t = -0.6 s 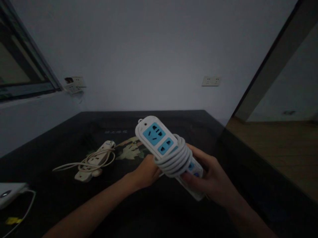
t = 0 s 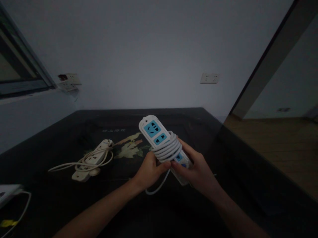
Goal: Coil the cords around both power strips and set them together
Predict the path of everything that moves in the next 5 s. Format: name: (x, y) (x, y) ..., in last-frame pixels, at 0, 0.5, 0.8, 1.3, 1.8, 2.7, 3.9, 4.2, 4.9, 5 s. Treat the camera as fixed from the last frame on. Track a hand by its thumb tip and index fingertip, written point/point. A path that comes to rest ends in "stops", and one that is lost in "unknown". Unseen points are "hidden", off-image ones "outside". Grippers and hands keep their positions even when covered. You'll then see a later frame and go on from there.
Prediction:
white power strip with blue sockets: (166, 148) (160, 141) (149, 131) (150, 130) (183, 111) (163, 138) (147, 178) (167, 138) (185, 117) (181, 122)
left hand: (172, 160)/(176, 151) (161, 146)/(163, 145) (148, 139)/(152, 140) (149, 134)/(156, 139) (158, 145)/(158, 140) (148, 143)/(146, 141) unknown
right hand: (170, 162)/(171, 135) (161, 159)/(166, 132) (152, 155)/(157, 124) (154, 147)/(157, 123) (184, 122)/(192, 105) (172, 146)/(170, 138) (168, 181)/(150, 147) (172, 152)/(169, 123) (188, 125)/(193, 115) (185, 128)/(190, 119)

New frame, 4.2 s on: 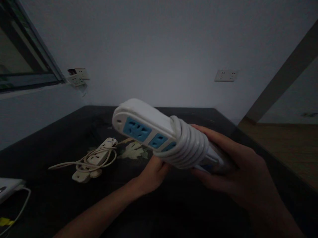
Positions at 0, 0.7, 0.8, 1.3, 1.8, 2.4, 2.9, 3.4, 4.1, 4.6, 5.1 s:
white power strip with blue sockets: (182, 144) (203, 118) (197, 124) (165, 147) (145, 183) (139, 205) (154, 171) (176, 143) (197, 117) (180, 127) (176, 129)
left hand: (176, 157)/(179, 159) (161, 150)/(162, 149) (161, 149)/(159, 149) (150, 145)/(147, 144) (150, 147)/(150, 148) (164, 156)/(159, 162) (157, 140)/(155, 152) (174, 155)/(177, 149) (173, 153)/(169, 138) (183, 177)/(184, 161) (167, 157)/(165, 141)
right hand: (192, 166)/(189, 127) (206, 129)/(212, 117) (201, 132)/(206, 121) (174, 156)/(172, 140) (162, 196)/(151, 170) (163, 206)/(149, 171) (173, 184)/(166, 147) (183, 167)/(191, 141) (200, 128)/(213, 121) (185, 134)/(194, 129) (183, 135)/(190, 132)

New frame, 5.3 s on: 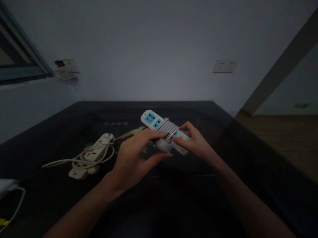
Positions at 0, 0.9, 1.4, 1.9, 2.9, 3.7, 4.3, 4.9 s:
white power strip with blue sockets: (167, 128) (153, 147) (147, 177) (156, 161) (163, 145) (162, 139) stops
left hand: (168, 152)/(167, 137) (166, 149)/(160, 137) (167, 174)/(176, 165) (158, 140)/(166, 145) (169, 146)/(169, 137) (167, 140)/(160, 120) (165, 140)/(158, 117) (167, 140)/(160, 120)
right hand: (172, 139)/(179, 132) (161, 159)/(156, 128) (165, 171)/(146, 156) (167, 163)/(155, 137) (173, 143)/(166, 123) (182, 133)/(180, 120) (182, 131)/(178, 113) (183, 130)/(173, 114)

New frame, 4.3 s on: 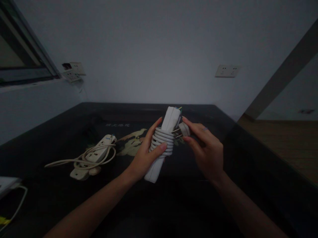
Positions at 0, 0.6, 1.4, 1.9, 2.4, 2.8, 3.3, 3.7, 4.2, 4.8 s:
white power strip with blue sockets: (163, 141) (164, 142) (167, 146) (167, 144) (166, 145) (166, 144) (166, 148) (168, 148) (167, 147) (167, 143)
left hand: (167, 143)/(160, 120) (169, 144)/(163, 123) (171, 150)/(165, 123) (174, 149)/(165, 124) (174, 147)/(167, 126) (177, 152)/(168, 127) (178, 160)/(168, 131) (179, 158)/(170, 135) (171, 155)/(174, 143) (169, 151)/(175, 147)
right hand: (185, 134)/(181, 117) (186, 133)/(175, 118) (187, 140)/(177, 124) (186, 139)/(180, 125) (179, 139)/(171, 126) (178, 136)/(169, 125) (174, 141)/(165, 131) (183, 134)/(173, 121) (181, 136)/(171, 126) (182, 134)/(172, 119)

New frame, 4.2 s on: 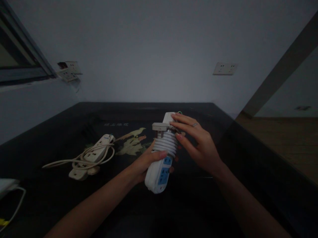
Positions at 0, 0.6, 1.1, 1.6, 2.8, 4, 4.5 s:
white power strip with blue sockets: (165, 145) (164, 142) (166, 153) (164, 141) (160, 130) (161, 129) (164, 129)
left hand: (169, 153)/(172, 141) (166, 149)/(173, 145) (174, 163)/(172, 142) (160, 145)/(173, 144) (142, 127)/(154, 121) (140, 122)/(137, 111) (152, 139)/(148, 136)
right hand: (179, 134)/(169, 125) (179, 132)/(169, 118) (173, 139)/(163, 129) (188, 124)/(190, 106) (161, 151)/(167, 120) (175, 147)/(169, 121) (175, 147)/(171, 120)

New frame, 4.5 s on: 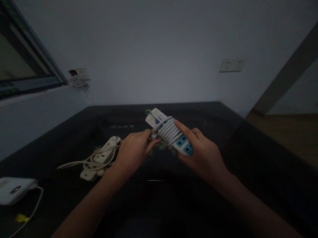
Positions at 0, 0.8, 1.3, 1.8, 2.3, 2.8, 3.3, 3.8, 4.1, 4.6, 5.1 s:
white power strip with blue sockets: (169, 131) (189, 121) (218, 143) (215, 144) (214, 144) (216, 146) stops
off-white power strip with cream cord: (102, 157) (102, 157) (102, 157) (102, 157) (102, 157) (102, 157) (102, 157) (102, 157) (103, 156) (104, 157) (123, 160)
left hand: (157, 140)/(153, 138) (156, 137)/(154, 123) (160, 143)/(163, 137) (162, 145)/(165, 141) (164, 148)/(166, 144) (166, 150)/(168, 148) (173, 159)/(175, 155) (112, 140)/(113, 132) (107, 159)/(111, 140) (110, 158)/(111, 138) (126, 163)/(132, 140)
right hand: (182, 149)/(177, 122) (196, 140)/(201, 113) (220, 155)/(229, 142) (216, 155)/(225, 142) (215, 154)/(226, 141) (225, 150)/(230, 140) (207, 162)/(202, 154) (187, 192)/(178, 190) (185, 195)/(176, 194) stops

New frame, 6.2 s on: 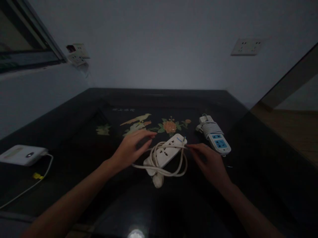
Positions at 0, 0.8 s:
left hand: (151, 142)/(156, 135) (144, 160)/(155, 157)
right hand: (192, 152)/(186, 148) (168, 173)/(165, 164)

